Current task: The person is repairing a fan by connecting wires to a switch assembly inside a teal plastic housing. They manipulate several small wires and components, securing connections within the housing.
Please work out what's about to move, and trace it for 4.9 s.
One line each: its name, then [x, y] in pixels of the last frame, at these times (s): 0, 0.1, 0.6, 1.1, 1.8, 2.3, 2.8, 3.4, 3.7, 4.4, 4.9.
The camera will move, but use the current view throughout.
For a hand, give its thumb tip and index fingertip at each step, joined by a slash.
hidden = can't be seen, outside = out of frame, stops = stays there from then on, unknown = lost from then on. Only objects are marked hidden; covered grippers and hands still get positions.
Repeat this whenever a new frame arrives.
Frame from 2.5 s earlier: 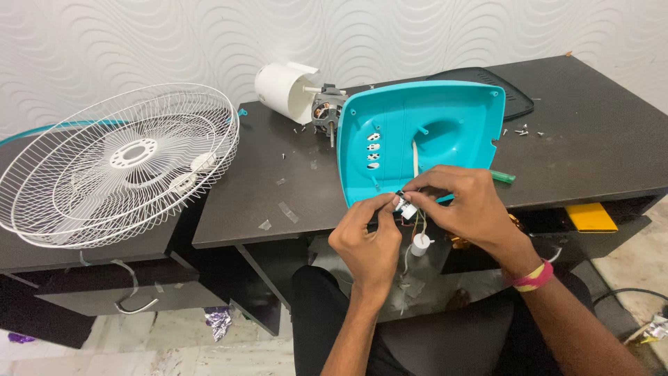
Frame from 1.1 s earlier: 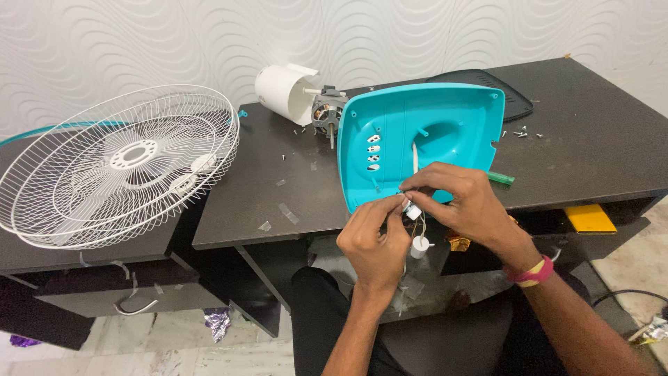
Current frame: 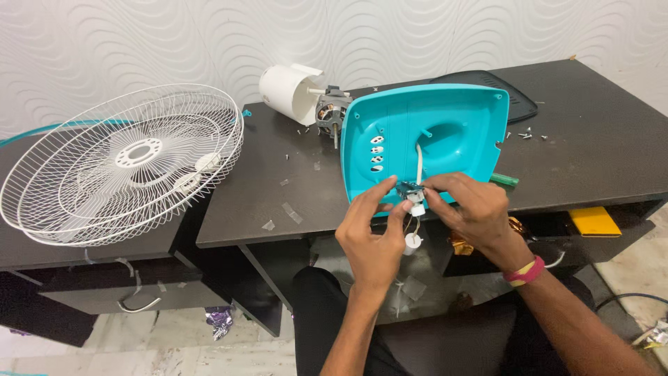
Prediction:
black switch assembly with white buttons and wires: [412, 195] [413, 196] [411, 200] [412, 189] [400, 190] [402, 197] [396, 196] [407, 178] [400, 172] [386, 173] [385, 165]
left hand: [408, 203]/[394, 182] [409, 198]/[403, 182] [404, 190]/[398, 195] [418, 198]/[401, 187] [406, 208]/[394, 181] [401, 217]/[397, 189] [389, 209]/[392, 190] [400, 197]/[400, 175] [388, 210]/[386, 177] [380, 198]/[375, 186] [379, 186]/[374, 177]
right hand: [426, 191]/[431, 183] [423, 190]/[427, 182] [421, 203]/[428, 194] [420, 207]/[436, 201] [415, 211]/[420, 201] [413, 216]/[430, 202] [410, 218]/[427, 187] [416, 182]/[418, 162] [410, 173]/[412, 160] [395, 166]/[396, 153] [394, 153]/[395, 145]

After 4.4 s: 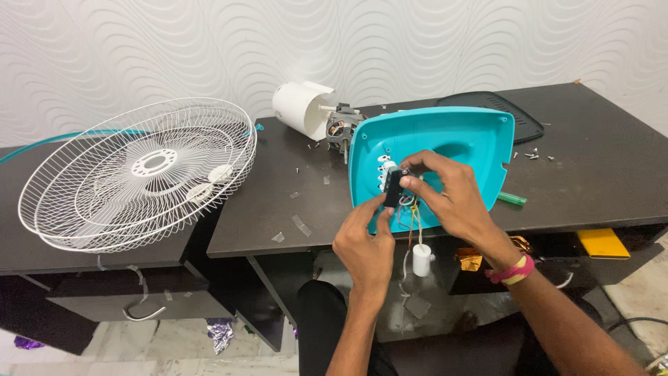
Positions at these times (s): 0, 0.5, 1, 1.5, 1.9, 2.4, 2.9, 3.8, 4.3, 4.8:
black switch assembly with white buttons and wires: [394, 186] [393, 178] [389, 178] [386, 175] [389, 173] stops
left hand: [387, 210]/[382, 198] [386, 198]/[382, 189] [382, 195]/[353, 185] [388, 182]/[368, 167] [393, 191]/[374, 173] [391, 189]/[375, 170] [393, 189]/[376, 171] [393, 187]/[373, 167] [400, 192]/[375, 171] [397, 191]/[366, 166]
right hand: [402, 180]/[403, 167] [402, 167]/[403, 160] [399, 163]/[402, 159] [394, 165]/[401, 149] [395, 164]/[395, 142] [397, 160]/[396, 138] [397, 161]/[397, 140] [398, 159]/[395, 139] [397, 160]/[405, 132] [498, 151]/[505, 141]

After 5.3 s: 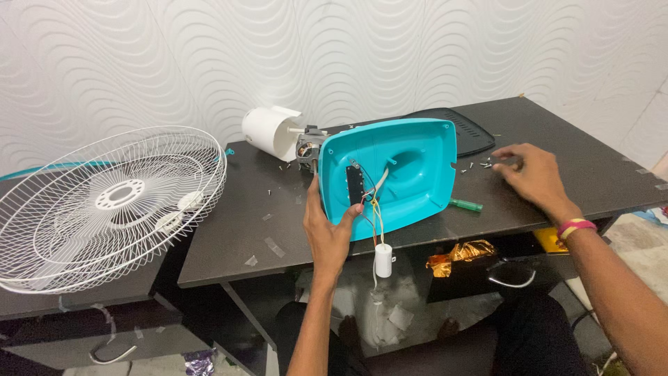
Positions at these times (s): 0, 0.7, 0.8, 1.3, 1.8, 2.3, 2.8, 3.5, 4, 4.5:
small silver screw: [491, 164] [504, 141] [487, 141] [355, 166] [356, 165] [354, 165] hidden hidden [356, 164] [356, 163]
right hand: [496, 168]/[495, 158] [510, 145]/[513, 146] [493, 143]/[495, 143] [358, 167]/[366, 163] [361, 167]/[367, 166] [357, 166]/[367, 165] [354, 162]/[366, 162] [350, 163]/[375, 169] [361, 168]/[367, 162] [356, 168]/[371, 172]

